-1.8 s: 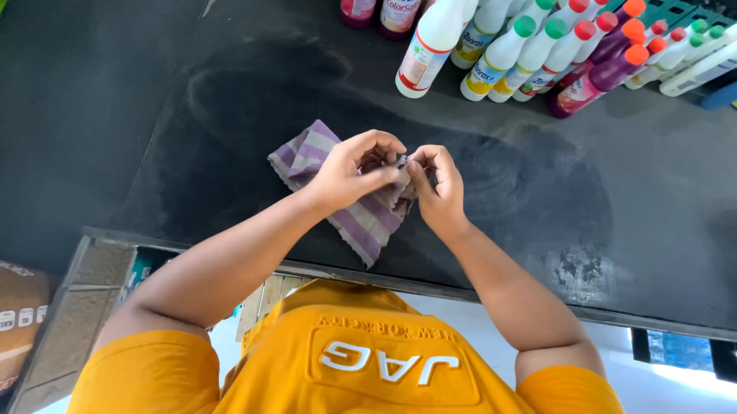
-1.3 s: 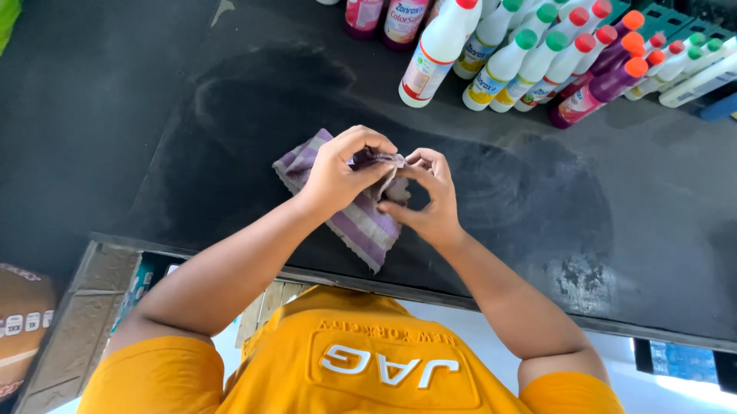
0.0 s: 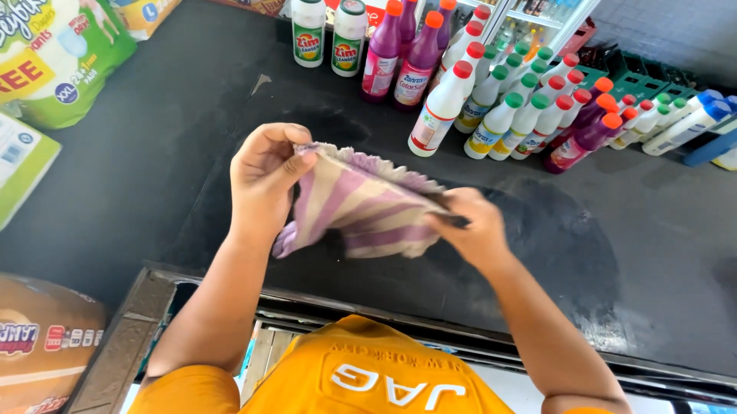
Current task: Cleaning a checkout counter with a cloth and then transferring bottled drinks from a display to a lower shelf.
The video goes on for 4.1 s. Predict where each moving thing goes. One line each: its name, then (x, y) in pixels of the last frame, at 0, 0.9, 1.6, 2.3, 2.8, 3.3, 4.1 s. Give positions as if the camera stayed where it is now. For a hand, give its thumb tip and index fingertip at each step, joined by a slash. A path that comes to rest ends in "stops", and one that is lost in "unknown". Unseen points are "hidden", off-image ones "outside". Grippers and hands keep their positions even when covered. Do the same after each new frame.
purple and white striped cloth: (359, 207) (389, 182) (380, 219) (364, 224) (370, 240) (375, 229) (342, 228)
left hand: (314, 155)/(303, 145) (343, 130)/(345, 110) (336, 254)/(348, 251) (305, 255)/(318, 247) (312, 253)/(324, 251) (308, 250)/(325, 245) (298, 223)/(318, 235)
right hand: (429, 219)/(436, 206) (493, 184)/(495, 176) (427, 244)/(430, 238) (422, 207)/(420, 193) (413, 246)/(403, 222) (379, 267)/(371, 250) (365, 226)/(351, 197)

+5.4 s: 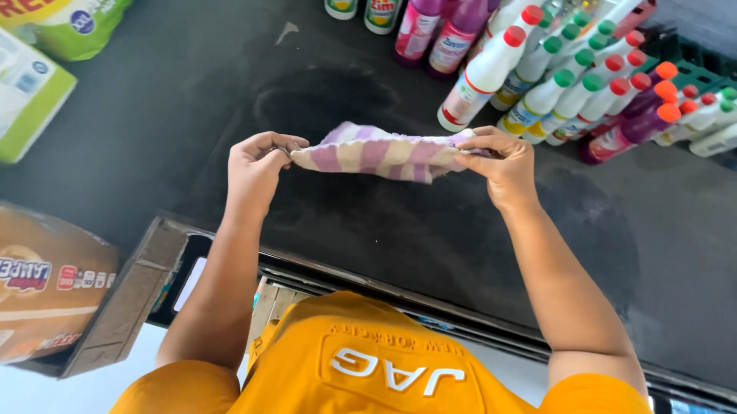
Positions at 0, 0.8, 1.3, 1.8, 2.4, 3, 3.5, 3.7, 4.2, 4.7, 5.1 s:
purple and white striped cloth: (382, 154) (410, 151) (392, 195) (371, 195) (384, 197) (377, 192) (377, 190) (375, 192) (386, 197) (439, 209) (473, 250)
left hand: (287, 157)/(299, 152) (309, 140)/(329, 118) (356, 225)/(366, 206) (405, 273)/(416, 252) (421, 251)/(440, 247) (431, 232)/(426, 220) (431, 229)/(434, 219) (435, 231)/(433, 225) (424, 245)/(423, 219) (430, 241)/(433, 231) (439, 232)/(422, 217)
right hand: (450, 160)/(461, 146) (487, 182)/(493, 185) (427, 242)/(428, 233) (421, 234)/(423, 219) (446, 225)/(454, 201) (438, 231)/(443, 207) (437, 237)/(439, 215) (423, 250)/(430, 217) (448, 226)/(454, 214) (502, 211)/(505, 200) (547, 202)/(545, 195)

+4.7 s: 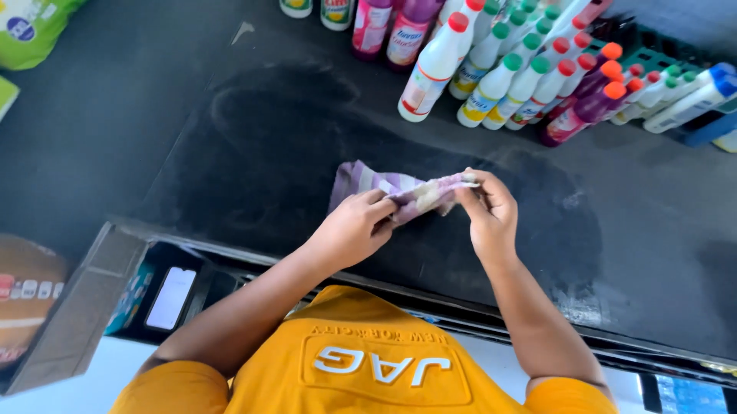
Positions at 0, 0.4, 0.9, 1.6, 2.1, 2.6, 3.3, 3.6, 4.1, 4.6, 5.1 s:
purple and white striped cloth: (397, 193) (427, 228) (368, 190) (330, 192) (314, 150) (346, 167) (261, 196) (262, 195) (246, 185) (243, 170) (251, 199)
left hand: (390, 226)/(393, 215) (391, 211)/(375, 199) (275, 194)/(271, 184) (207, 209)/(209, 198) (215, 155)/(205, 129) (304, 181)/(321, 165) (241, 151)/(235, 134) (249, 150)/(229, 128) (229, 138)/(212, 127) (196, 149)/(177, 129) (274, 158)/(249, 136)
right hand: (458, 190)/(460, 180) (493, 176)/(491, 169) (484, 143)/(483, 136) (442, 138)/(427, 129) (410, 108)/(403, 99) (389, 72)/(377, 91) (272, 138)/(264, 119) (249, 132)/(230, 98) (266, 139)/(249, 110) (280, 125)/(285, 116) (278, 124)/(279, 114)

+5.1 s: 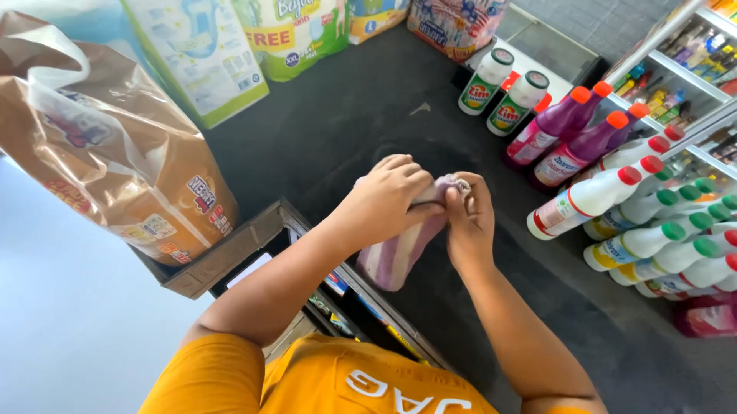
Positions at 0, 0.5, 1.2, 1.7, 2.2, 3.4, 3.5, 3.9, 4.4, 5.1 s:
purple and white striped cloth: (401, 233) (404, 220) (418, 216) (403, 247) (395, 201) (379, 100) (352, 91) (536, 313) (389, 151) outside
left hand: (439, 213)/(428, 188) (433, 185)/(420, 168) (459, 267)/(442, 255) (416, 235)/(405, 216) (412, 260)/(423, 224) (393, 99)/(391, 86) (363, 76)/(358, 83) (536, 352)/(553, 344) (395, 168)/(405, 147) outside
right hand: (450, 189)/(452, 182) (403, 233)/(416, 221) (444, 221)/(437, 226) (428, 226)/(414, 211) (423, 249)/(429, 224) (495, 270)/(496, 264) (503, 308)/(504, 297) (544, 329)/(543, 321) (589, 401)/(588, 391) outside

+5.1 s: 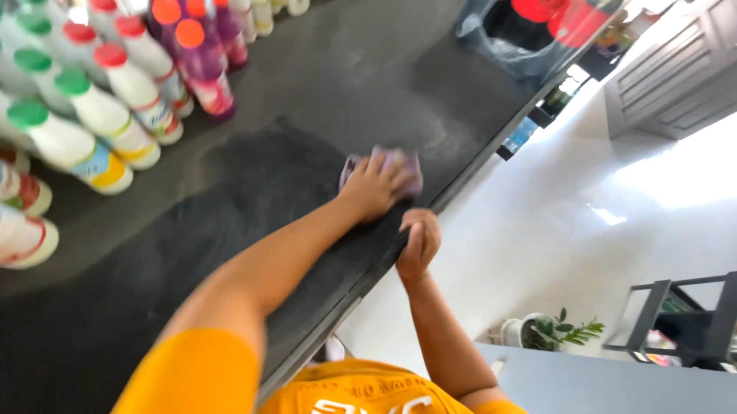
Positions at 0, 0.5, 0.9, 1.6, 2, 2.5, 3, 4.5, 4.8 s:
purple and white striped cloth: (382, 175) (304, 261) (374, 199) (415, 154) (388, 184) (347, 207) (118, 231) outside outside
left hand: (406, 192)/(409, 172) (312, 293)/(333, 267) (395, 225)/(410, 199) (421, 170)/(429, 170) (374, 209)/(406, 194) (351, 226)/(367, 223) (154, 240)/(135, 216) outside outside
right hand: (423, 223)/(402, 234) (408, 217)/(398, 238) (405, 219)/(398, 234) (409, 221)/(398, 236) (404, 221)/(397, 240) (399, 224)/(396, 249) (400, 225)/(397, 250) outside outside

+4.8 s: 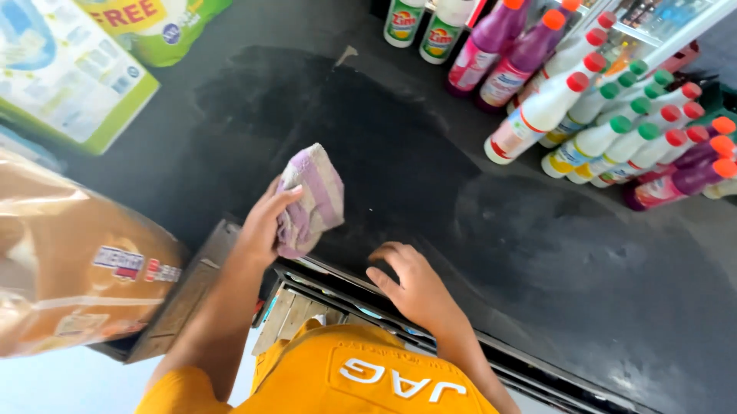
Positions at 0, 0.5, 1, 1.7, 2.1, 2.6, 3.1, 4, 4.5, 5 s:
purple and white striped cloth: (310, 200) (297, 199) (243, 308) outside outside outside outside outside outside outside
left hand: (300, 191)/(294, 168) (289, 203)/(271, 174) (242, 324)/(207, 299) outside outside outside outside outside outside outside
right hand: (368, 273)/(369, 261) (362, 291)/(360, 272) (370, 291)/(363, 271) (357, 317)/(342, 307) outside/(218, 407) outside outside outside outside outside

